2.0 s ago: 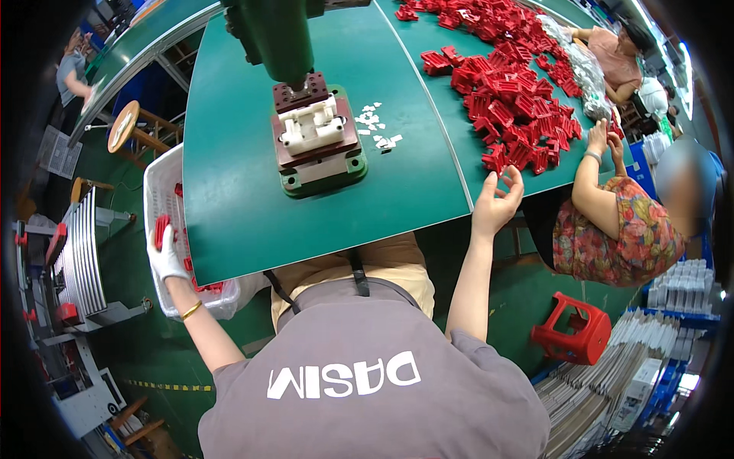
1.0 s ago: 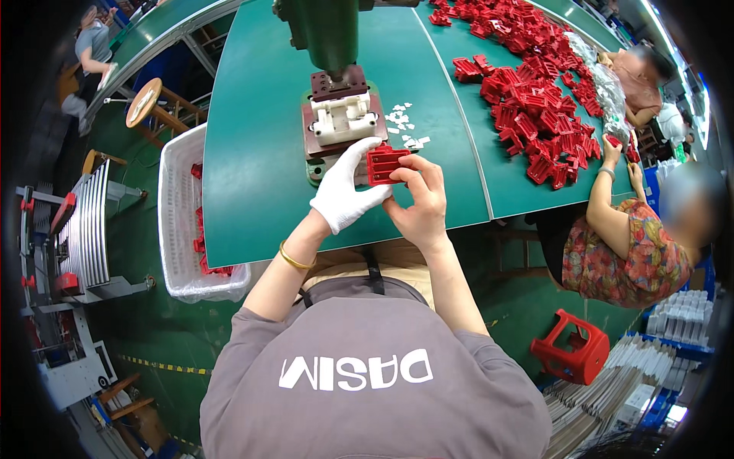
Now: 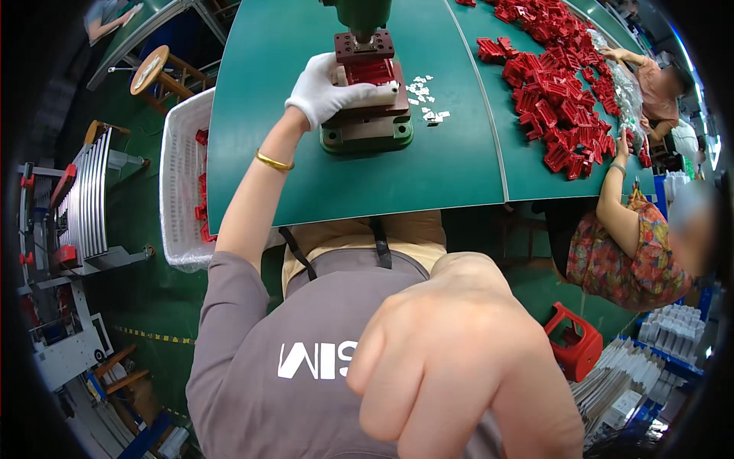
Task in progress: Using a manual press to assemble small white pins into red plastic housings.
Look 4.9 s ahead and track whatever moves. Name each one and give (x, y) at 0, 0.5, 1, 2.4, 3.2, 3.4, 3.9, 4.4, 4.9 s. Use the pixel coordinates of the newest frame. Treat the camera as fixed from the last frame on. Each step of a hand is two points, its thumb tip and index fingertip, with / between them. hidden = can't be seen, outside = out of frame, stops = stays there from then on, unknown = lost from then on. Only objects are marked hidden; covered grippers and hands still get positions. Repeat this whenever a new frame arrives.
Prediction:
red plastic housing: (369, 73) (367, 73) (359, 77) (359, 77) (349, 64) (311, 69) (285, 80) (295, 81) (283, 87)
left hand: (373, 88)/(365, 65) (367, 85)/(367, 63) (352, 97)/(324, 47) (338, 124)/(318, 89) (354, 78)/(344, 46) (319, 83)/(300, 55) (298, 102)/(272, 54) (307, 110)/(284, 53) (294, 109)/(274, 66)
right hand: (504, 424)/outside (517, 428)/outside (623, 297)/(611, 289) unknown

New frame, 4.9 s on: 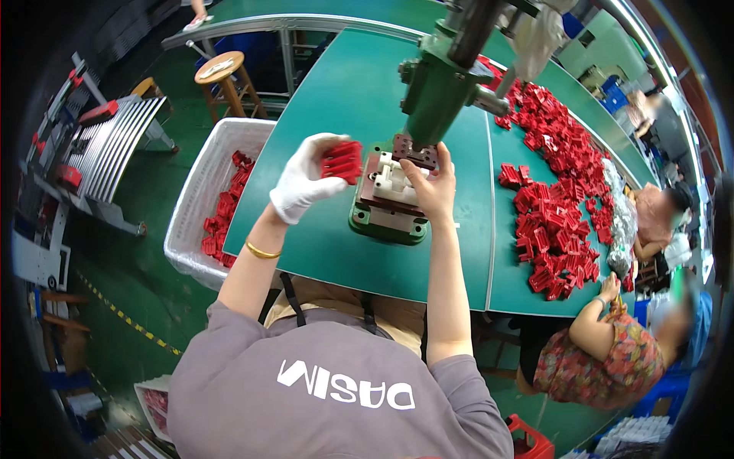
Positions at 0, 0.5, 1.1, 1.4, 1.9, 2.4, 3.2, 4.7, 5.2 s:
red plastic housing: (509, 176) (505, 173) (486, 183) (422, 226) (380, 270) (410, 252) (407, 241) (406, 174) (403, 177)
left hand: (344, 183)/(340, 139) (204, 189)/(194, 191) (338, 224)/(345, 208) (401, 224)/(406, 212) (378, 244)/(393, 224) (389, 278)/(398, 226) (401, 264)/(402, 218) (402, 186)/(403, 162) (384, 196)/(382, 153)
right hand: (401, 163)/(434, 141) (493, 179)/(504, 175) (471, 197)/(476, 186) (395, 259)/(416, 233) (383, 251)/(382, 244) (410, 240)/(405, 233) (426, 241)/(416, 225) (439, 241)/(430, 233) (551, 99)/(548, 92)

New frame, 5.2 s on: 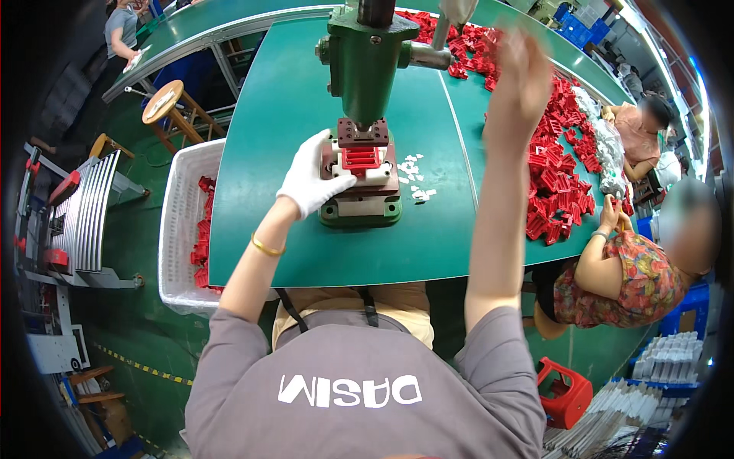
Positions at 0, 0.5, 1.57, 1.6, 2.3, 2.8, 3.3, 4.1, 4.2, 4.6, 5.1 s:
red plastic housing: (360, 158) (360, 158) (360, 158) (360, 158) (351, 142) (360, 205) (362, 211) (197, 189) (190, 202) hidden hidden
red plastic housing: hidden hidden hidden hidden hidden hidden hidden (518, 197) (516, 197) (491, 195) (406, 202)
cloth-wrapped press lever: (456, 10) (500, 32) (507, 43) (543, 44) (469, 7) stops
left hand: (352, 183)/(340, 138) (332, 243)/(320, 212) (341, 226)/(330, 190) (346, 220)/(336, 183) (369, 162)/(364, 129) (370, 222)/(348, 175) (372, 233)/(353, 182) (198, 188)/(195, 180) (188, 197)/(184, 195) (268, 202)/(260, 185) (397, 222)/(392, 174)
right hand: (511, 38)/(507, 32) (605, 33)/(608, 26) (581, 3)/(558, 16) outside (431, 159)/(422, 153) (388, 204)/(375, 190) (391, 211)/(381, 195) (495, 194)/(507, 187) (509, 198)/(523, 192) (491, 211)/(496, 202) (414, 214)/(418, 206)

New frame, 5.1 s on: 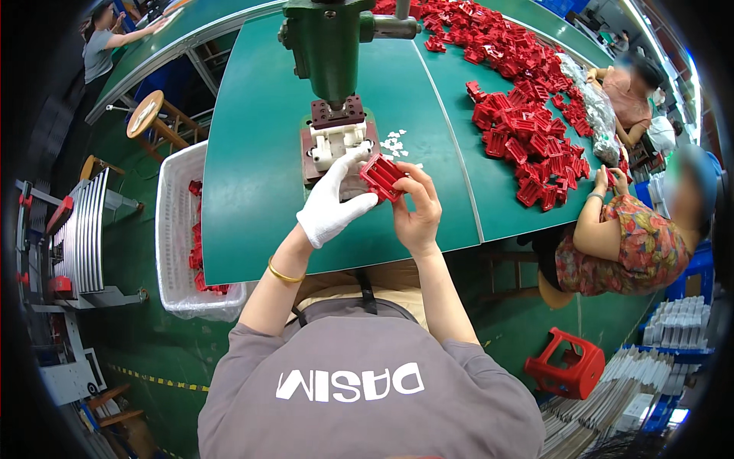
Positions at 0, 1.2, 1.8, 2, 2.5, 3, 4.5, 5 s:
red plastic housing: (383, 178) (354, 171) (343, 138) (345, 135) (340, 140) stops
left hand: (376, 198)/(366, 152) (357, 197)/(339, 153) (342, 152)/(334, 134) (344, 149)/(335, 134) (322, 191)/(307, 153) (319, 242)/(313, 215) (336, 169)/(316, 131) (347, 150)/(345, 118)
right hand: (395, 189)/(396, 180) (371, 169)/(372, 165) (391, 177)/(385, 178) (396, 165)/(390, 168) unknown

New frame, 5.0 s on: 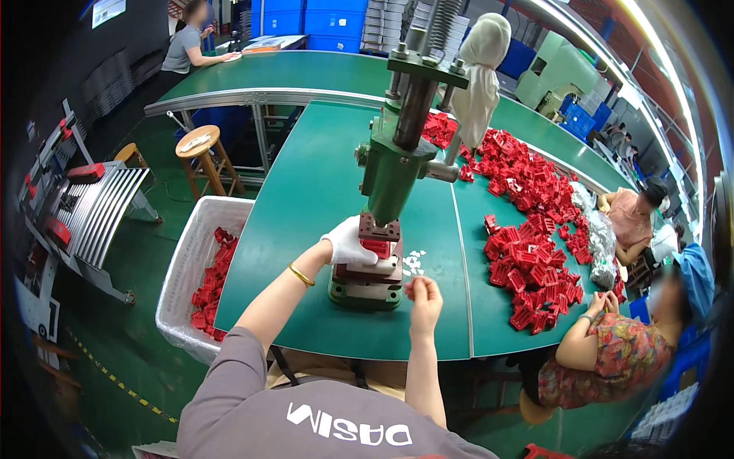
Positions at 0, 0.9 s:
red plastic housing: (375, 247) (367, 288)
left hand: (377, 257)/(382, 230) (369, 304)/(357, 263)
right hand: (420, 277)/(414, 277) (390, 289)/(377, 275)

